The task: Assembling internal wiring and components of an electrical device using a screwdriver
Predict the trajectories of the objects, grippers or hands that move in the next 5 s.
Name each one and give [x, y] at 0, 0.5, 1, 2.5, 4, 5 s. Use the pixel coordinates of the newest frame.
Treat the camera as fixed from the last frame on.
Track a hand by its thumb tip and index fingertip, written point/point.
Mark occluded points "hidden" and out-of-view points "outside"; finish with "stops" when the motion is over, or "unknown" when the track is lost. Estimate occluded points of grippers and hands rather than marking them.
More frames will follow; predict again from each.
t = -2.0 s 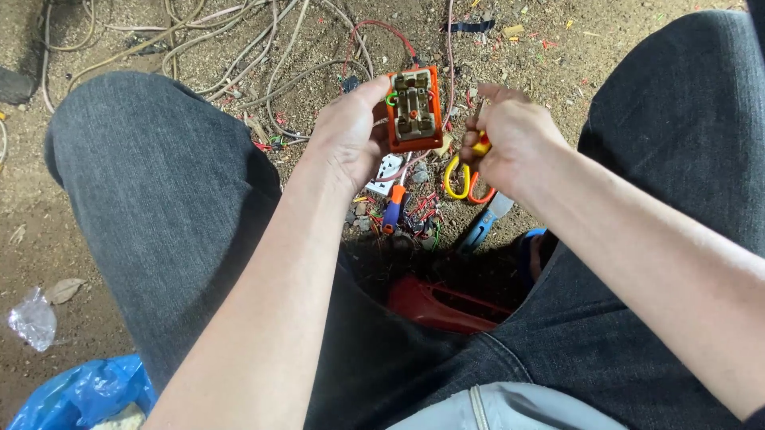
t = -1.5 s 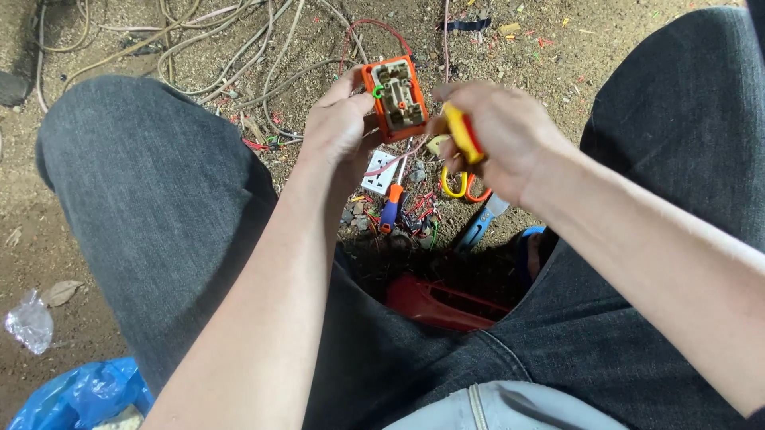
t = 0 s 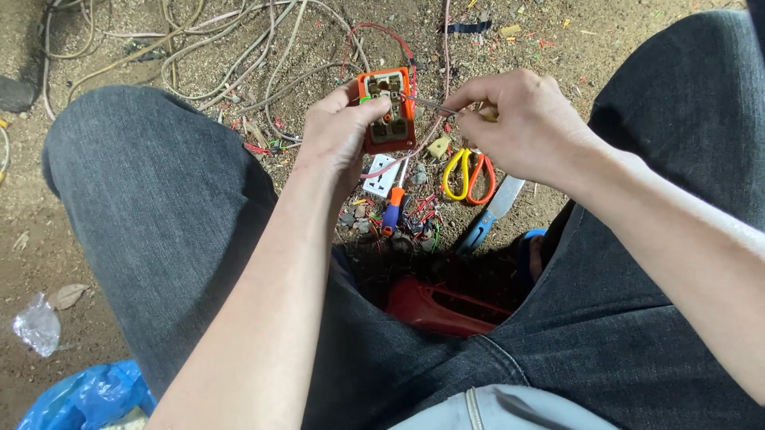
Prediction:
left hand: [387, 105]/[378, 82] [389, 108]/[379, 82] [390, 110]/[390, 90] [393, 113]/[396, 91] [399, 105]/[399, 88] [391, 103]/[390, 93]
right hand: [468, 116]/[450, 110] [466, 112]/[459, 116] [471, 112]/[461, 111] [462, 121]/[448, 129] [470, 113]/[462, 117] [469, 121]/[457, 111]

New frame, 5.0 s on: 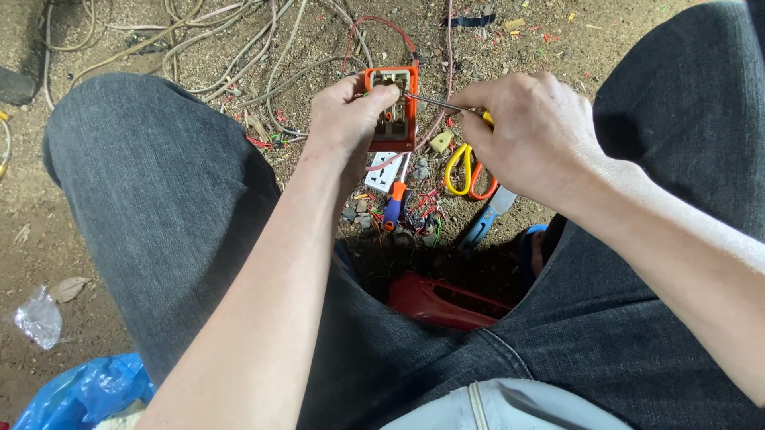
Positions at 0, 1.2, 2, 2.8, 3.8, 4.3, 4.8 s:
orange electrical socket box: [391, 109] [395, 110] [398, 120] [399, 112] [405, 113] [409, 105] [417, 108]
yellow and red screwdriver: [484, 116] [491, 120] [485, 133] [496, 113] [511, 128] [500, 106] [484, 128]
left hand: [395, 94]/[394, 84] [400, 96]/[399, 78] [401, 113]/[408, 91] [402, 98]/[404, 78] [401, 96]/[392, 80] [405, 90]/[405, 74] [416, 91]/[418, 74]
right hand: [475, 111]/[462, 102] [474, 117]/[450, 125] [467, 138]/[451, 151] [473, 120]/[473, 123] [478, 109]/[459, 139] [453, 93]/[457, 89] [444, 100]/[451, 104]

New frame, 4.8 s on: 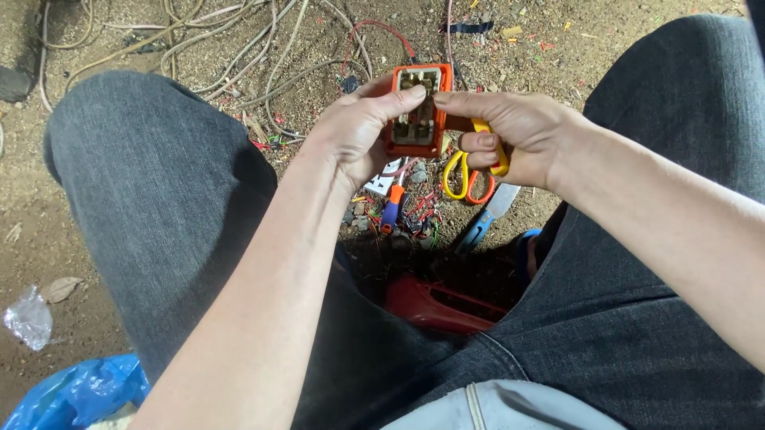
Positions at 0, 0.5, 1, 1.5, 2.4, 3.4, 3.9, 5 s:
orange electrical socket box: [418, 111] [420, 115] [416, 109] [414, 107] [397, 103] stops
yellow and red screwdriver: [484, 131] [481, 137] [477, 139] [476, 136] [488, 124] [456, 159] [456, 160] [460, 151]
left hand: [418, 94]/[420, 77] [420, 99]/[404, 79] [415, 98]/[412, 74] [415, 96]/[410, 64] [399, 104]/[388, 68] [396, 107]/[389, 73] [398, 109]/[387, 73] [395, 107]/[380, 74]
right hand: [445, 103]/[452, 107] [445, 105]/[454, 109] [447, 103]/[443, 111] [441, 98]/[442, 109] [471, 88]/[439, 93] [435, 144]/[425, 97] [438, 145]/[427, 101] [436, 133]/[423, 90]

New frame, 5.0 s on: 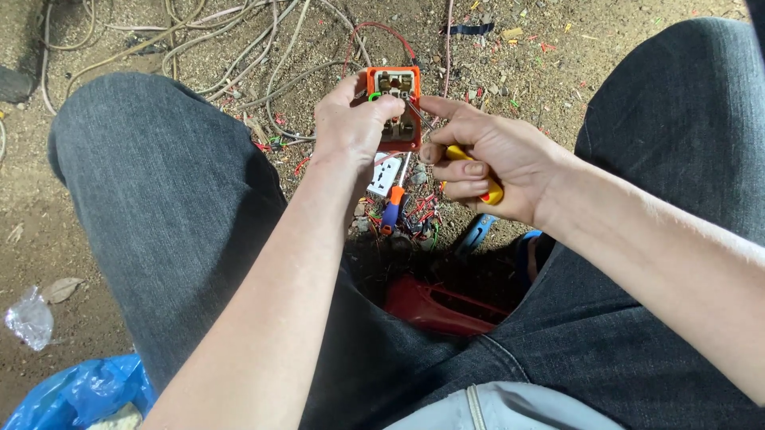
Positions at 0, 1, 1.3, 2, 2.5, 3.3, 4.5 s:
yellow and red screwdriver: [458, 155] [454, 164] [457, 162] [497, 132] [492, 129] [493, 127] [502, 140]
left hand: [393, 111]/[379, 78] [392, 102]/[391, 85] [397, 92]/[387, 85] [387, 90]/[379, 74] [391, 93]/[377, 71] [392, 98]/[378, 67] [391, 104]/[397, 76]
right hand: [434, 137]/[421, 95] [432, 148]/[421, 98] [437, 150]/[427, 100] [468, 128]/[447, 110] [464, 128]/[446, 115] [468, 123]/[448, 115] [478, 128]/[444, 126]

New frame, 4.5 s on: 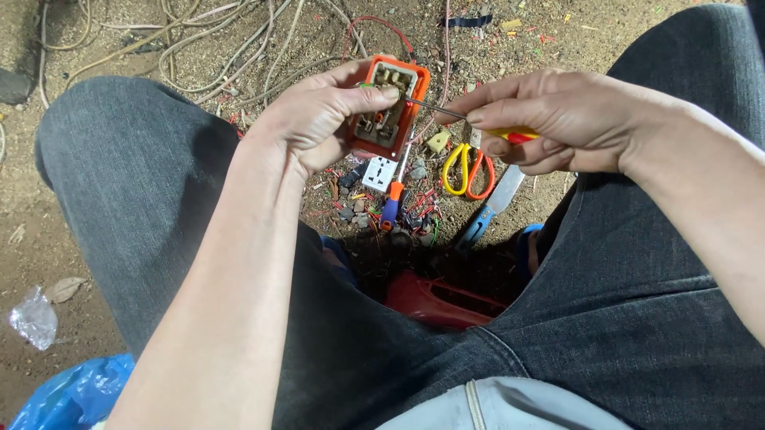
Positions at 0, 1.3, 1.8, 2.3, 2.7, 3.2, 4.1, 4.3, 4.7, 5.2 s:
orange electrical socket box: [388, 106] [384, 99] [385, 95] [387, 95] [402, 96] [407, 103] [405, 105] [405, 104] [407, 107] [407, 114]
yellow and red screwdriver: [500, 130] [499, 122] [501, 124] [503, 93] [470, 132] [468, 137] [465, 138] [465, 136] [465, 138] [465, 145]
left hand: [384, 96]/[391, 67] [381, 85]/[382, 61] [380, 79]/[380, 52] [382, 80]/[366, 55] [399, 81]/[390, 54] [407, 89]/[396, 57] [406, 88]/[397, 65] [406, 90]/[397, 62] [406, 95]/[398, 66] [411, 103]/[402, 75]
right hand: [475, 119]/[440, 118] [476, 115]/[462, 114] [477, 115]/[466, 119] [460, 80]/[454, 80] [436, 99]/[433, 101] [439, 102]/[442, 107] [439, 99]/[434, 105] [438, 99]/[435, 106] [438, 104]/[434, 107] [439, 109]/[443, 117]

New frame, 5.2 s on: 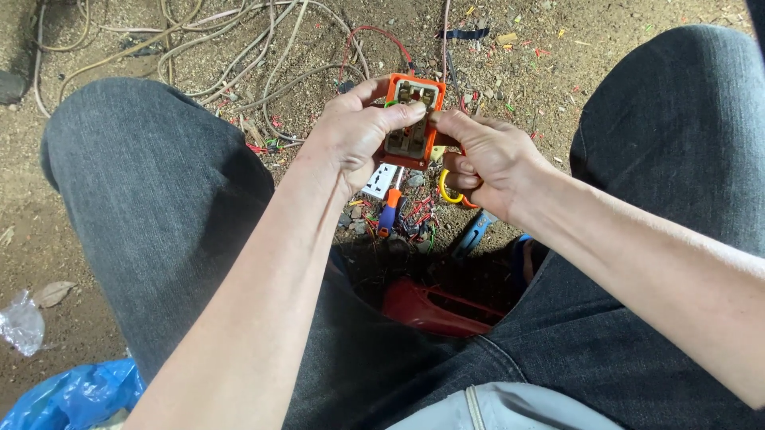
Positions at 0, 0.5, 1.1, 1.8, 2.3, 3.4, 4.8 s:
left hand: [415, 110]/[406, 83] [408, 104]/[414, 83] [386, 87]/[402, 87] [397, 107]/[382, 86] [404, 93]/[398, 76] [406, 101]/[404, 86] [398, 99]/[399, 80]
right hand: [442, 117]/[445, 125] [447, 115]/[438, 115] [441, 119]/[439, 122] [446, 126]/[441, 129] [444, 112]/[441, 122] [443, 108]/[446, 120] [445, 110]/[438, 111]

